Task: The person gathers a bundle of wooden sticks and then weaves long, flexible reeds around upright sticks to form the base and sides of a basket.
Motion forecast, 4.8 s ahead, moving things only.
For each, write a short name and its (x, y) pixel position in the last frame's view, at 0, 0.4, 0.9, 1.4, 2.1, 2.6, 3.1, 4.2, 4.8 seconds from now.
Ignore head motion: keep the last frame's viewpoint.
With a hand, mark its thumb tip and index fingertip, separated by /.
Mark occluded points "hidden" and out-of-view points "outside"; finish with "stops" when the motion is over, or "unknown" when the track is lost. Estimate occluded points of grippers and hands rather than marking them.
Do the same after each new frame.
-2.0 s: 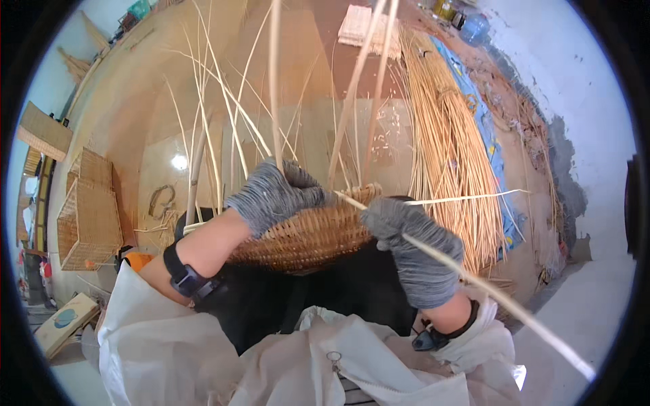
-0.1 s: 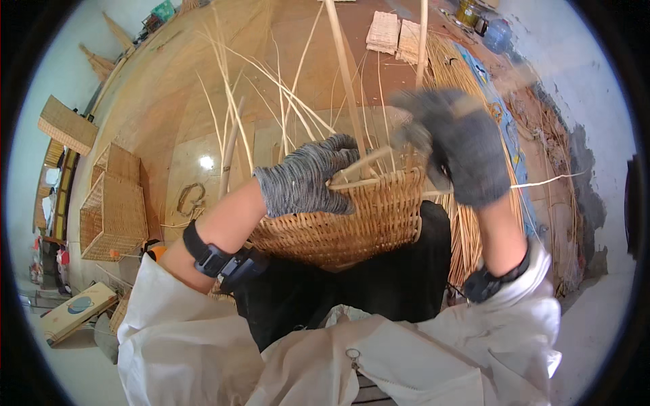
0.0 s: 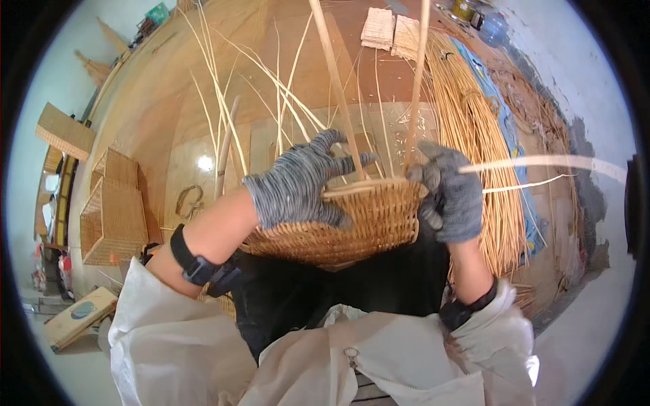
woven wicker basket: (340, 223) (346, 218) (351, 218) (349, 219) (362, 222) (357, 218) (359, 222) (345, 223) (323, 231)
long flexible reed: (487, 165) (503, 172) (503, 168) (506, 176) (505, 200) (497, 113) (296, 67) (317, 61) hidden
left hand: (344, 214)/(356, 162) (374, 182)/(367, 173) (369, 174)/(365, 169) (374, 180)/(377, 169) (386, 175)/(382, 166) (387, 181)/(382, 173) (366, 199)/(365, 174) (350, 213)/(363, 170) (375, 167)/(372, 156)
right hand: (442, 161)/(428, 145) (441, 159)/(431, 146) (393, 183)/(395, 177) (393, 204)/(394, 184) (406, 180)/(406, 163) (416, 153)/(403, 142) (321, 127)/(318, 126) (455, 139)/(436, 128) (421, 203)/(414, 196)

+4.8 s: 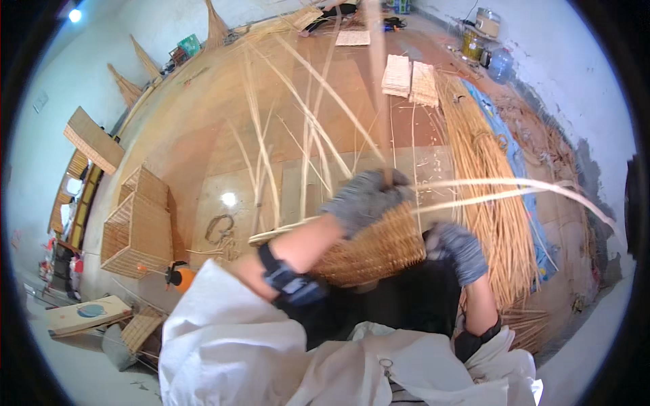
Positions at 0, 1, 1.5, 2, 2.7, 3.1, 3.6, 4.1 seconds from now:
woven wicker basket: (361, 249) (339, 242) hidden hidden hidden (370, 235) (364, 238) (367, 240)
short pale wooden stick: hidden hidden hidden hidden (507, 328) (513, 236) (398, 120) (331, 141)
long flexible reed: hidden hidden hidden hidden hidden hidden (351, 107) (399, 106)
long flexible reed: hidden hidden hidden hidden hidden hidden (198, 221) (215, 197)
left hand: (404, 196)/(401, 188) (245, 220)/(256, 214) unknown
right hand: (440, 229)/(434, 225) (503, 234)/(500, 231) (427, 334)/(427, 336) outside (489, 337)/(484, 332) (492, 252)/(483, 246) (357, 157)/(363, 150) (317, 158)/(339, 163)

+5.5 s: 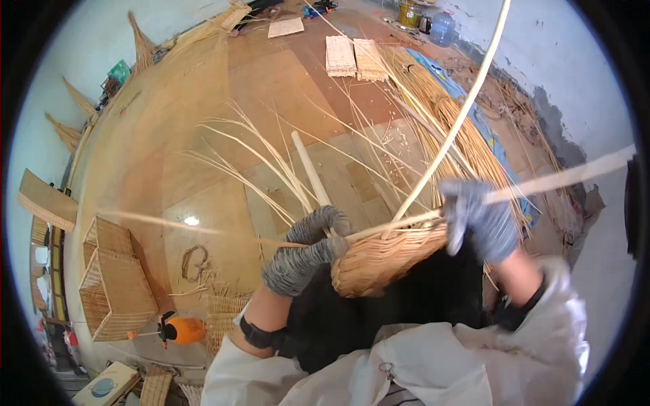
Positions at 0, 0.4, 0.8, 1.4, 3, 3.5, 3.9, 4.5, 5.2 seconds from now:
woven wicker basket: (384, 259) (407, 264) (407, 264) (383, 264) (382, 259) (369, 271) (370, 265) (385, 259) (394, 257)
short pale wooden stick: (315, 183) (335, 172) (344, 170) (305, 189) (308, 177) (289, 186) (267, 193) (267, 197) (284, 190)
long flexible reed: (493, 198) (486, 251) (491, 246) (502, 223) hidden hidden hidden hidden hidden
long flexible reed: (198, 229) (174, 189) (172, 196) (179, 184) (417, 157) (473, 234) (461, 241) (442, 272) (329, 138)
left hand: (341, 242)/(339, 229) (372, 250)/(359, 240) (386, 250)/(372, 243) (352, 238)/(342, 228) (351, 261)/(349, 206) (347, 273)/(346, 235) (335, 268)/(333, 252) (371, 258)/(350, 248) (364, 282)/(356, 235)
right hand: (463, 209)/(431, 193) (445, 245)/(434, 232) (408, 254)/(404, 244) (440, 223)/(421, 216) (393, 182)/(376, 161) (408, 238)/(398, 230) (427, 238)/(419, 232) (453, 269)/(444, 265) (339, 168)/(332, 180)

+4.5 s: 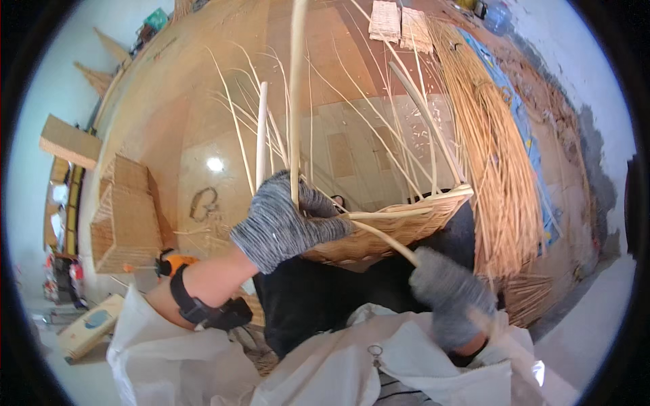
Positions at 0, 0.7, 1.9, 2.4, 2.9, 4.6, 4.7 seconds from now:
woven wicker basket: (376, 233) (387, 234) (381, 238) (401, 227) (405, 225) (404, 204) (407, 200)
short pale wooden stick: (261, 140) (284, 137) (282, 139) (282, 143) (289, 143) hidden hidden
long flexible reed: (432, 269) (343, 89) (309, 121) hidden hidden hidden hidden
left hand: (359, 228)/(341, 212) (348, 252)/(352, 199) (341, 249)/(363, 188) (386, 249)/(389, 227) (393, 241)/(396, 220) (347, 201)/(345, 177) (341, 194)/(338, 172)
right hand: (444, 269)/(438, 261) (348, 123)/(340, 135) (498, 206)/(480, 190) (492, 232)/(482, 218) (449, 320)/(446, 306) (429, 50)/(413, 38) (474, 60)/(451, 55)

